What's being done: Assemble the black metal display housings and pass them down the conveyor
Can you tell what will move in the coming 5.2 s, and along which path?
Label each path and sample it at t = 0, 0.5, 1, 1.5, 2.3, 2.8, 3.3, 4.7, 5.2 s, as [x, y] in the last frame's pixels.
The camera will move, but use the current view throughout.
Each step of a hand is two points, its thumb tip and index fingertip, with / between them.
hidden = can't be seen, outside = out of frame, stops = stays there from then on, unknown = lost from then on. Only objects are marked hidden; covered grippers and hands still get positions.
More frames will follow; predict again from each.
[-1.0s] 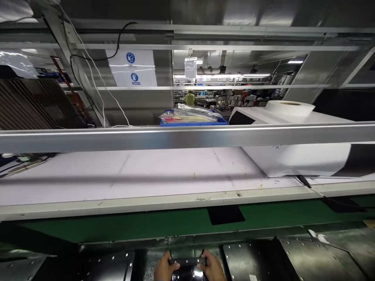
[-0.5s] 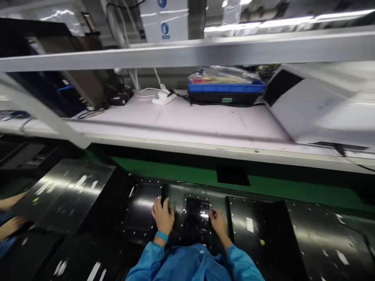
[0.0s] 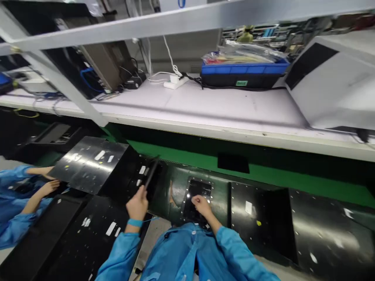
black metal cover plate with stickers: [151, 178] [192, 198] [198, 207] [199, 206] [201, 206] [243, 218] [251, 217] [248, 210] [248, 210]
black metal cover plate with stickers: [135, 178] [135, 178] [135, 178] [135, 178] [135, 178] [135, 178] [135, 178] [148, 184] [184, 194]
left hand: [149, 195]/[148, 187] [179, 203]/[179, 201] [187, 212]/[186, 212] [186, 212]/[184, 215] [190, 206]/[189, 204] [226, 216]/[228, 212] [216, 205]/[216, 203] [150, 190]/[146, 183] [182, 195]/[182, 191]

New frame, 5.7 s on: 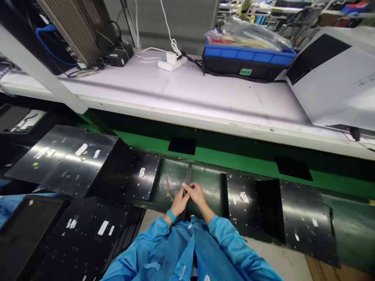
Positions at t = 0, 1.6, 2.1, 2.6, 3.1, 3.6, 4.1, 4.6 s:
black metal cover plate with stickers: [188, 186] [172, 188] [148, 180] [150, 181] [154, 181] [149, 176] [148, 180] [148, 180]
black metal housing frame: [190, 184] [187, 190] [195, 191] [193, 187] stops
glossy black display panel: [182, 145] [182, 145] [182, 145] [182, 145] [145, 127] [160, 136] [208, 179] [237, 193]
left hand: [190, 191]/[190, 185] [157, 186]/[160, 186] [133, 175]/[134, 175] [136, 176]/[134, 175] [146, 180]/[143, 174] [151, 182]/[152, 179] [177, 178]/[187, 180] [197, 191]/[194, 188]
right hand: [184, 184]/[189, 190] [186, 182]/[185, 179] [208, 184]/[207, 184] [192, 161]/[192, 161] [163, 145]/[168, 132] [183, 141]/[188, 147] [208, 192]/[206, 198] [218, 185]/[219, 175]

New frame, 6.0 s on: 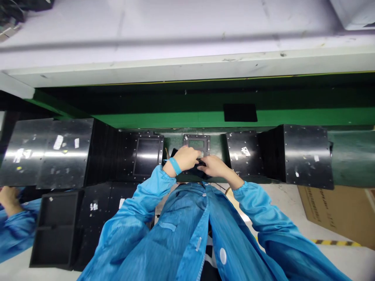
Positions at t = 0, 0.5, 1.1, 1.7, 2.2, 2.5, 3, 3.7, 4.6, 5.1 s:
black metal housing frame: [196, 150] [196, 150] [196, 150] [196, 150] [196, 150] [196, 150] [196, 150] [196, 150] [199, 157] [198, 157]
glossy black display panel: [195, 165] [202, 157] [208, 165] [198, 154] [196, 154] [196, 155] [197, 154] [198, 156] stops
left hand: [198, 160]/[200, 157] [189, 168]/[187, 170] [198, 177]/[195, 178] [182, 175]/[181, 173] [185, 170]/[182, 171] [185, 170]/[182, 172] [185, 169]/[182, 172] [190, 172]/[186, 174] [189, 144]/[184, 145] [191, 141]/[185, 144]
right hand: [200, 168]/[201, 168] [207, 165]/[209, 163] [211, 162]/[213, 161] [199, 150]/[202, 150] [198, 150]/[201, 150] [198, 149]/[201, 150] [206, 154]/[210, 149] [207, 171]/[214, 172] [207, 144]/[212, 144] [206, 141]/[211, 143]

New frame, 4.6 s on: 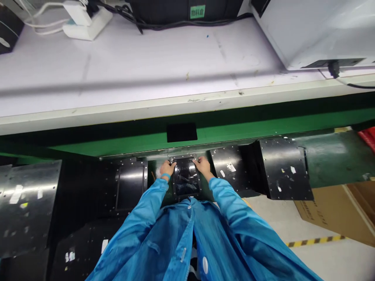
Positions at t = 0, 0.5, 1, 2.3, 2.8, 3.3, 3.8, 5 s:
black metal cover plate with stickers: [131, 185] [131, 185] [135, 173] [185, 179] [190, 179] [195, 178] [232, 181] hidden
left hand: [175, 164]/[170, 165] [176, 160]/[171, 164] [154, 188]/[142, 177] [173, 182]/[174, 177] unknown
right hand: [193, 161]/[198, 161] [191, 158]/[197, 159] [195, 173]/[193, 173] [197, 176]/[198, 174] unknown

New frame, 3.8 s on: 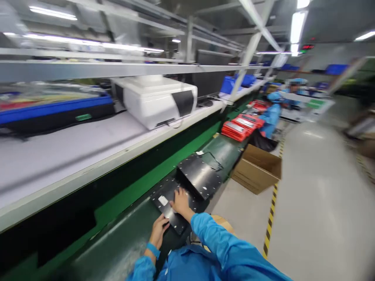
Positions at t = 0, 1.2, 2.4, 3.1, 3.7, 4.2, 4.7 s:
black metal cover plate with stickers: hidden outside [74, 266] outside outside outside outside
black metal housing frame: hidden hidden [82, 245] [111, 256] [131, 240] [128, 239] [128, 239]
left hand: [169, 219]/[170, 213] outside [82, 270]/[94, 260] outside outside outside outside
right hand: [172, 202]/[177, 192] outside [76, 267]/[91, 248] [91, 248]/[96, 244] [83, 232]/[86, 229] outside unknown

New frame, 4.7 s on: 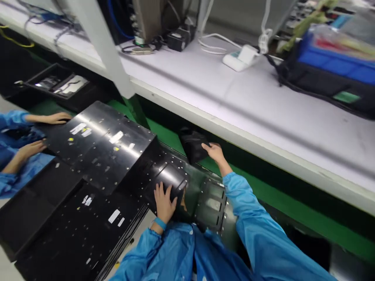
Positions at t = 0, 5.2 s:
left hand: [174, 196]/[171, 185] [216, 194]/[215, 190]

